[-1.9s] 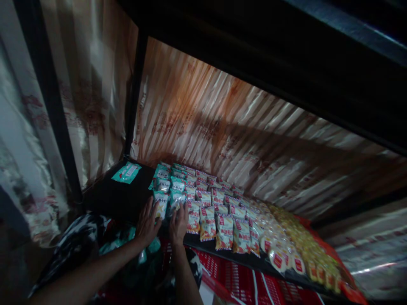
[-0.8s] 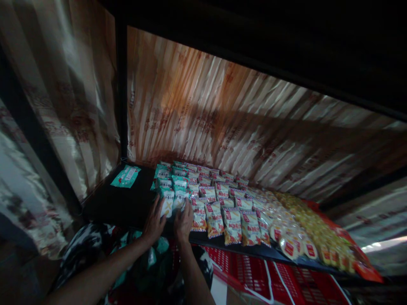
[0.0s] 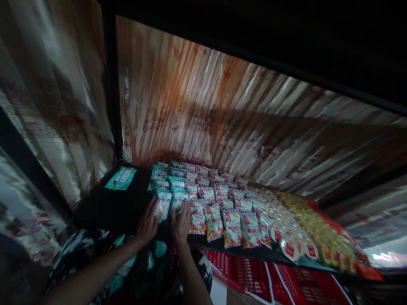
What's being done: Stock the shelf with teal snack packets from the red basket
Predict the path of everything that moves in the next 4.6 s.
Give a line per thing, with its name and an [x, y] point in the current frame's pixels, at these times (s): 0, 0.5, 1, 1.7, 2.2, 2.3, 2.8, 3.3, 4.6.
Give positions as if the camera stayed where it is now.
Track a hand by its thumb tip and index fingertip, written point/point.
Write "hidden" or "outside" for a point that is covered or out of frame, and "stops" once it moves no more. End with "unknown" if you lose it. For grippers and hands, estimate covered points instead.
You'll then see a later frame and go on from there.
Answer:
left hand: [155, 215]/[159, 200] [155, 215]/[158, 200] [155, 214]/[158, 198] [158, 214]/[156, 199] [158, 208]/[154, 195] stops
right hand: [175, 209]/[186, 199] [176, 209]/[187, 199] [177, 210]/[188, 199] [177, 212]/[188, 201] [178, 212]/[187, 201] [177, 213]/[187, 201] [174, 213]/[184, 202] [164, 217]/[167, 204] [162, 214]/[164, 202]

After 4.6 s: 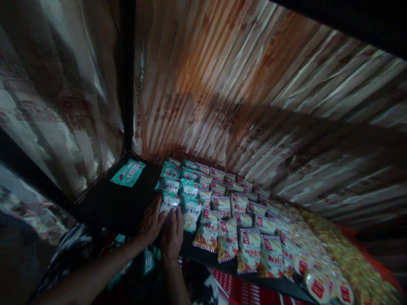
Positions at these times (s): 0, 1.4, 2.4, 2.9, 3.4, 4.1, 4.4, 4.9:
teal snack packet: [169, 207] [167, 215] [167, 214] [169, 209] [170, 208] stops
left hand: [163, 213]/[162, 197] [161, 225]/[159, 208] [157, 229]/[159, 212] [160, 228]/[161, 211] [160, 215]/[159, 199] stops
right hand: [168, 223]/[173, 210] [163, 231]/[170, 216] [164, 232]/[168, 216] [166, 229]/[169, 213] stops

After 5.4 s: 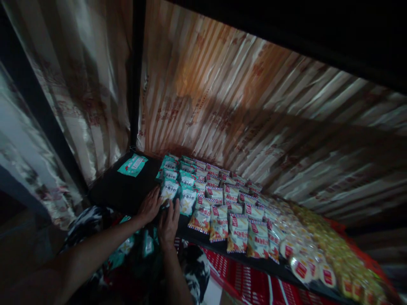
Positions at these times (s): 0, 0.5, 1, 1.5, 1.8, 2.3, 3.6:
teal snack packet: [168, 192] [167, 195] [165, 203] [165, 203] [165, 201] [165, 199] [167, 192]
left hand: [161, 198]/[160, 188] [156, 205]/[157, 194] [143, 232]/[154, 218] [151, 220]/[155, 208] [156, 215]/[158, 204] [156, 213]/[159, 205] [159, 203]/[160, 197]
right hand: [166, 213]/[170, 201] [161, 225]/[163, 211] [148, 245]/[148, 228] [163, 231]/[165, 217] [165, 222]/[170, 210] [164, 218]/[169, 207] [163, 212]/[165, 201]

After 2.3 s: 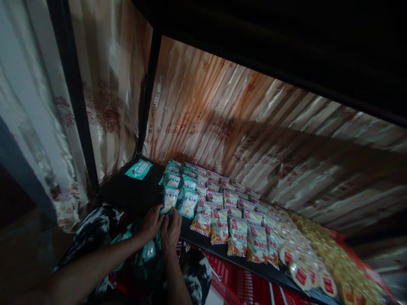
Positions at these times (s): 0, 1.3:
left hand: [161, 215]/[164, 207] [164, 205]/[164, 199]

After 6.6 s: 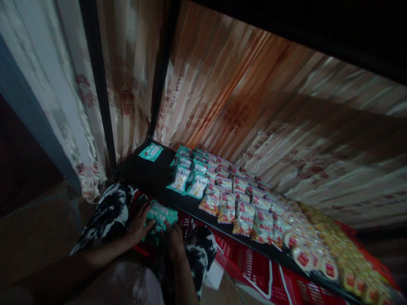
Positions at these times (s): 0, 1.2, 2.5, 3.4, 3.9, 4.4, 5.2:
teal snack packet: [162, 215] [159, 212] [158, 204] [160, 196] [155, 190] [151, 184] [152, 188]
left hand: [152, 219]/[153, 205] [152, 205]/[151, 199] [155, 209]/[151, 200] [148, 212]/[154, 201] [142, 208]/[153, 198] [140, 203]/[149, 194] [144, 196]/[144, 190]
right hand: [167, 220]/[164, 219] [164, 224]/[166, 212] [172, 205]/[173, 200] [159, 198]/[162, 191] [158, 191]/[158, 187] [151, 185]/[152, 182] [152, 190]/[156, 185]

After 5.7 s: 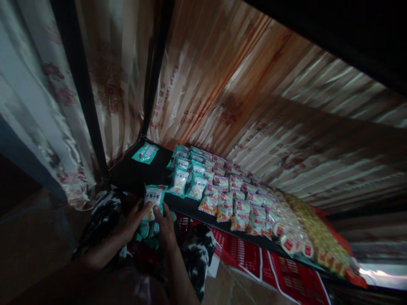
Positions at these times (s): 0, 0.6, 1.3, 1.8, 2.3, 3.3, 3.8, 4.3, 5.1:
teal snack packet: [153, 202] [163, 205] [172, 205] [177, 207] [183, 207] [177, 205] [166, 195] [159, 184] [156, 170]
left hand: [149, 202]/[148, 198] [160, 205]/[157, 202] [171, 212]/[166, 201] [176, 213]/[169, 201] [181, 211]/[175, 203] [175, 203]/[170, 198] [163, 195]/[158, 191] [156, 182]/[152, 180] [152, 169]/[149, 167]
right hand: [157, 207]/[157, 198] [167, 211]/[166, 202] [177, 214]/[177, 203] [182, 217]/[182, 205] [189, 216]/[187, 205] [184, 214]/[181, 203] [172, 203]/[169, 194] unknown

